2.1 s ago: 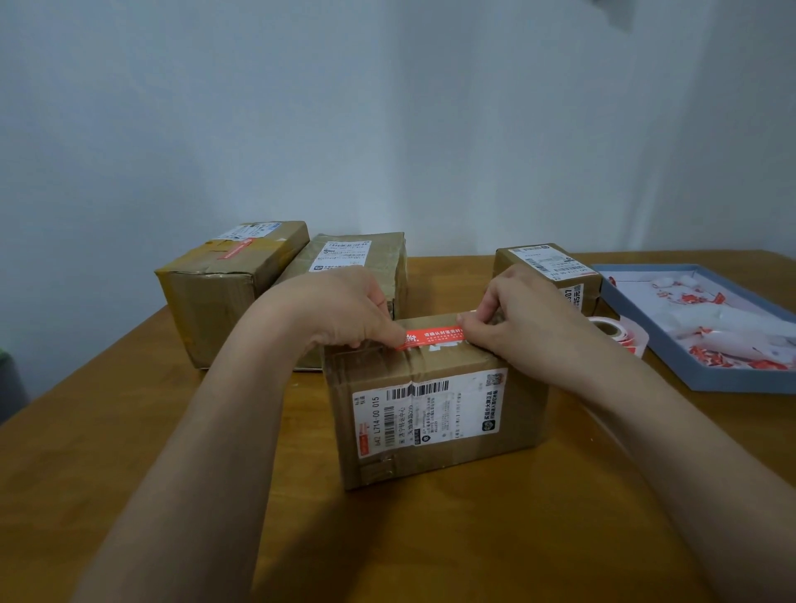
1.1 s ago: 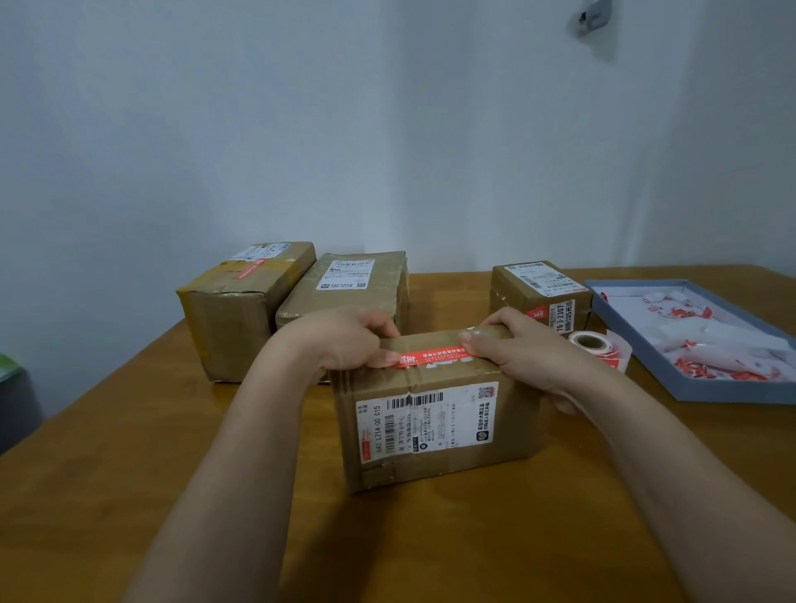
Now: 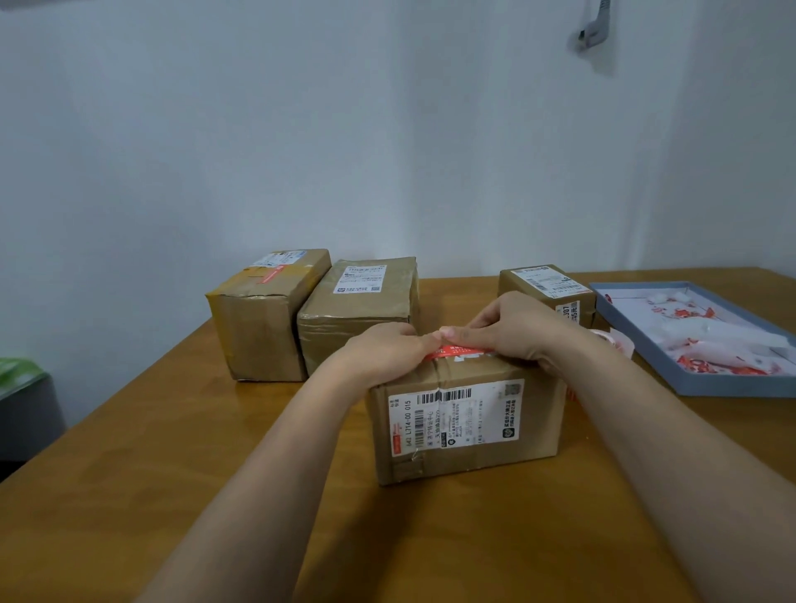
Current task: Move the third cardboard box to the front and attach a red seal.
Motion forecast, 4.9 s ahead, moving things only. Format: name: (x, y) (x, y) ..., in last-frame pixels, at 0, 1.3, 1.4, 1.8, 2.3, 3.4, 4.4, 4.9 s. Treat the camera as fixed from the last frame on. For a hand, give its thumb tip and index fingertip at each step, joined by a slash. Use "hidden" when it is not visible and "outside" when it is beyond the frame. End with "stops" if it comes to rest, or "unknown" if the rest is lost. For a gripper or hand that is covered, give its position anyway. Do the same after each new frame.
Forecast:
left hand: (447, 325)/(432, 355) (444, 336)/(431, 357) (445, 335)/(432, 354) (435, 335)/(432, 352) (439, 327)/(441, 337) (453, 376)/(449, 362) (442, 394)/(429, 344) (457, 392)/(457, 349)
right hand: (435, 326)/(454, 336) (441, 340)/(454, 338) (449, 333)/(453, 336) (468, 333)/(452, 330) (521, 358)/(486, 341) (492, 381)/(470, 362) (525, 365)/(513, 334) (481, 405)/(469, 355)

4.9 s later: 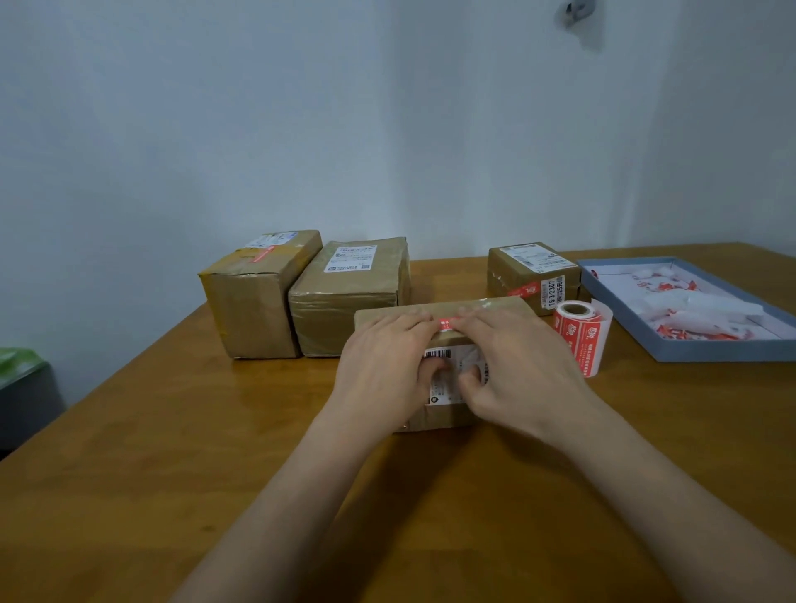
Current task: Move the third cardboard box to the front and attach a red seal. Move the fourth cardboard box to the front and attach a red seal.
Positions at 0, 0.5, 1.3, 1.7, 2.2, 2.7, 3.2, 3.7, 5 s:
medium cardboard box with white shipping label: (448, 367) (444, 362) (462, 359) (458, 356) (465, 346) (455, 342) (456, 312) (452, 295) (447, 289)
red seal sticker: (445, 324) (441, 324) (450, 317) (451, 306) (502, 362) hidden hidden hidden hidden
left hand: (440, 358)/(440, 318) (443, 335)/(449, 301) (451, 345)/(430, 313) (387, 321)/(359, 301) (390, 317)/(377, 345) (390, 327)/(387, 352) (436, 340)/(434, 354) (443, 329)/(441, 353) (471, 340)/(479, 333)
right hand: (462, 368)/(452, 323) (452, 372)/(440, 322) (495, 361)/(475, 310) (515, 340)/(546, 286) (529, 320)/(546, 284) (478, 364)/(512, 326) (473, 320)/(500, 300) (474, 306)/(482, 295) (508, 295)/(548, 255)

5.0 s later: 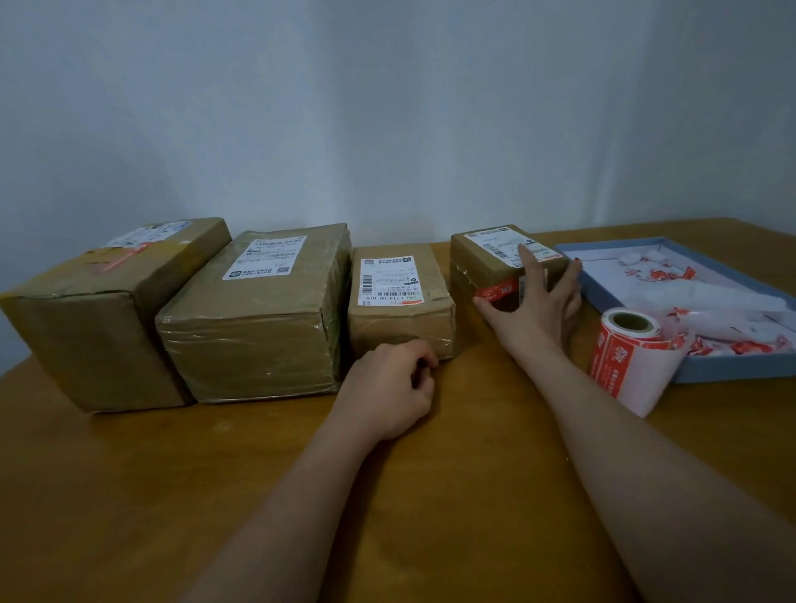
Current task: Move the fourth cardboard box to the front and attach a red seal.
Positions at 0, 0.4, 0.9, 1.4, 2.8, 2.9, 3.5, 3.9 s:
small cardboard box with white shipping label: (507, 271) (513, 255) (511, 243) (441, 402) outside outside outside outside
red seal sticker: (495, 291) (494, 289) (495, 305) (497, 450) (393, 418) (397, 422) (408, 430) (402, 433)
left hand: (434, 365)/(444, 354) (430, 361)/(435, 357) (423, 395)/(432, 401) (280, 403)/(273, 367) (305, 407)/(333, 379) (316, 425)/(341, 376) (435, 538)/(368, 396) (414, 500)/(362, 399)
right hand: (479, 298)/(527, 243) (479, 294)/(524, 246) (476, 304)/(539, 239) (495, 431)/(521, 312) (543, 379)/(500, 359) (545, 382)/(502, 355) (489, 360)/(463, 348) (431, 397)/(412, 398)

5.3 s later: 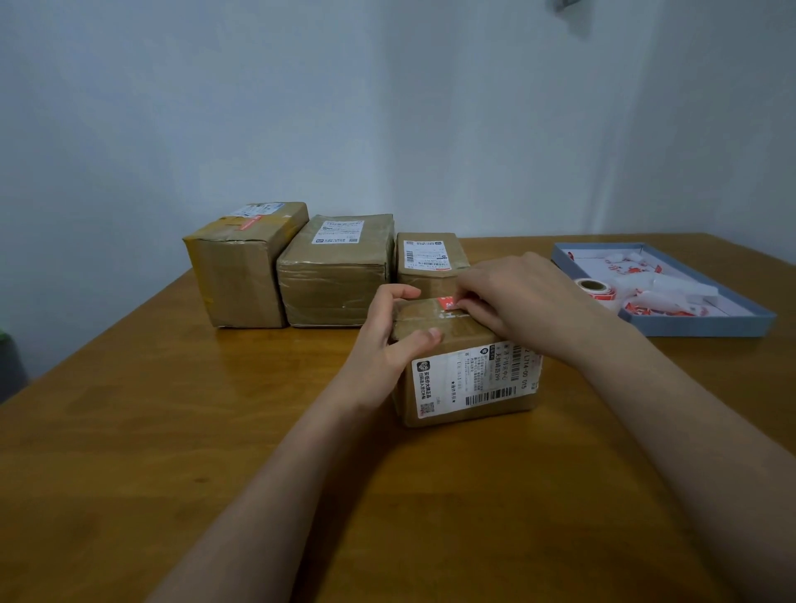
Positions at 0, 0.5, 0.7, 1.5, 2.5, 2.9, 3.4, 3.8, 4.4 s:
small cardboard box with white shipping label: (465, 361) (465, 360) (466, 361) (468, 360) (445, 332) (448, 333) (448, 334) (452, 328) (443, 328)
red seal sticker: (448, 302) (446, 302) (443, 300) (447, 286) (451, 301) (457, 302) (473, 282) (521, 260) (528, 248)
left hand: (441, 330)/(427, 294) (440, 331)/(427, 294) (439, 330)/(426, 293) (444, 328)/(428, 288) (416, 332)/(406, 285) (422, 332)/(411, 295) (422, 332)/(413, 296) (416, 316)/(383, 285) (383, 287)/(373, 294)
right hand: (453, 295)/(454, 299) (451, 288)/(456, 290) (453, 286)/(457, 288) (452, 291)/(448, 288) (462, 306)/(457, 309) (468, 307)/(461, 308) (479, 291)/(472, 293) (523, 269)/(516, 276) (531, 253)/(506, 275)

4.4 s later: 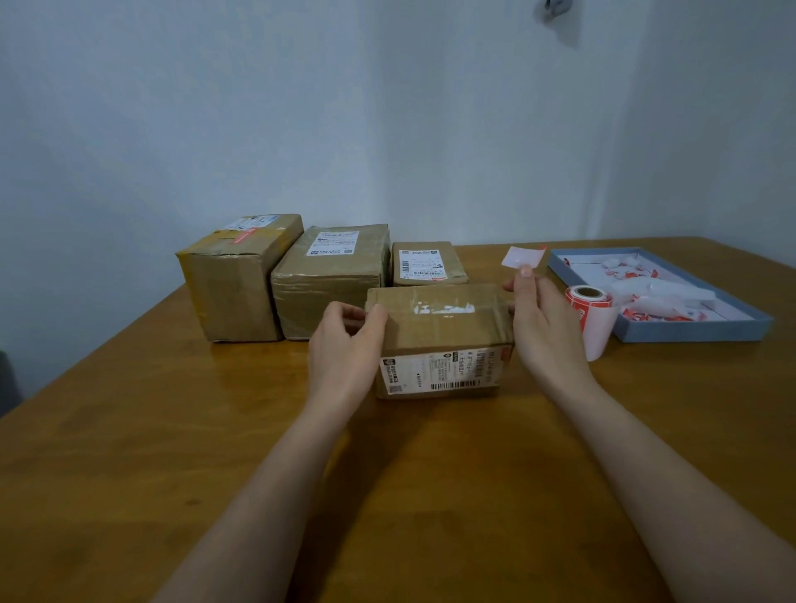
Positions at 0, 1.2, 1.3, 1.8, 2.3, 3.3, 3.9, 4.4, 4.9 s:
red seal sticker: (522, 257) (462, 278) (461, 275) (450, 263) (459, 270) (456, 266) (440, 289) (434, 272) (446, 267)
left hand: (377, 299)/(368, 307) (459, 259)/(449, 258) (451, 256)/(446, 256) (442, 249)/(435, 248) (445, 258)/(435, 262) (451, 254)/(443, 245) (445, 266)/(446, 269) (430, 254)/(421, 253) (417, 256)/(409, 259)
right hand: (525, 263)/(501, 284) (478, 288)/(477, 274) (478, 289)/(476, 275) (471, 278)/(488, 273) (484, 279)/(490, 278) (482, 253)/(480, 250) (455, 266)/(458, 253) (423, 300)/(451, 271) (468, 275)/(478, 275)

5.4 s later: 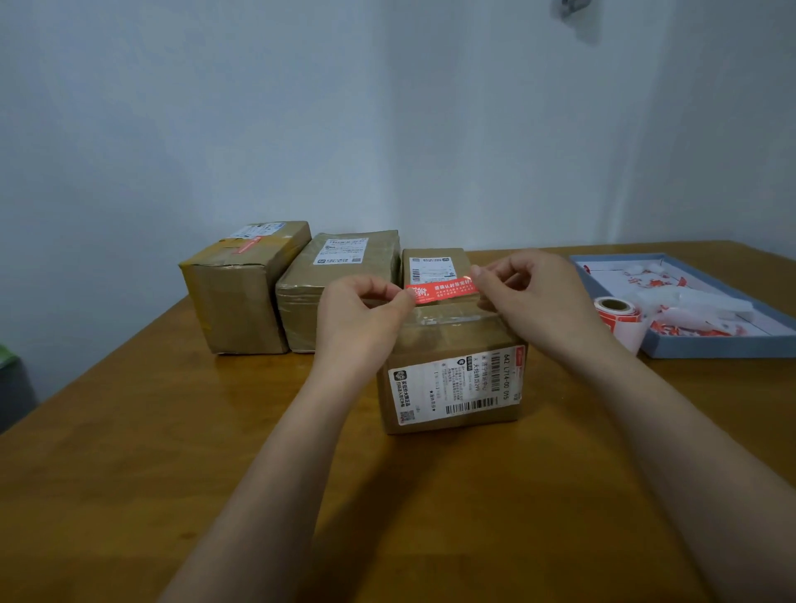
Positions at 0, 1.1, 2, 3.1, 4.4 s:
small cardboard box with white shipping label: (453, 369) (453, 369) (453, 369) (452, 348) (452, 354)
red seal sticker: (443, 291) (442, 322) (445, 325) (451, 327) (456, 327)
left hand: (413, 284)/(410, 296) (416, 310)/(415, 334) (419, 321)/(412, 326) (422, 325)/(410, 286) (426, 307)/(404, 284)
right hand: (470, 265)/(477, 290) (460, 307)/(474, 322) (457, 311)/(471, 325) (484, 305)/(486, 287) (486, 294)/(493, 283)

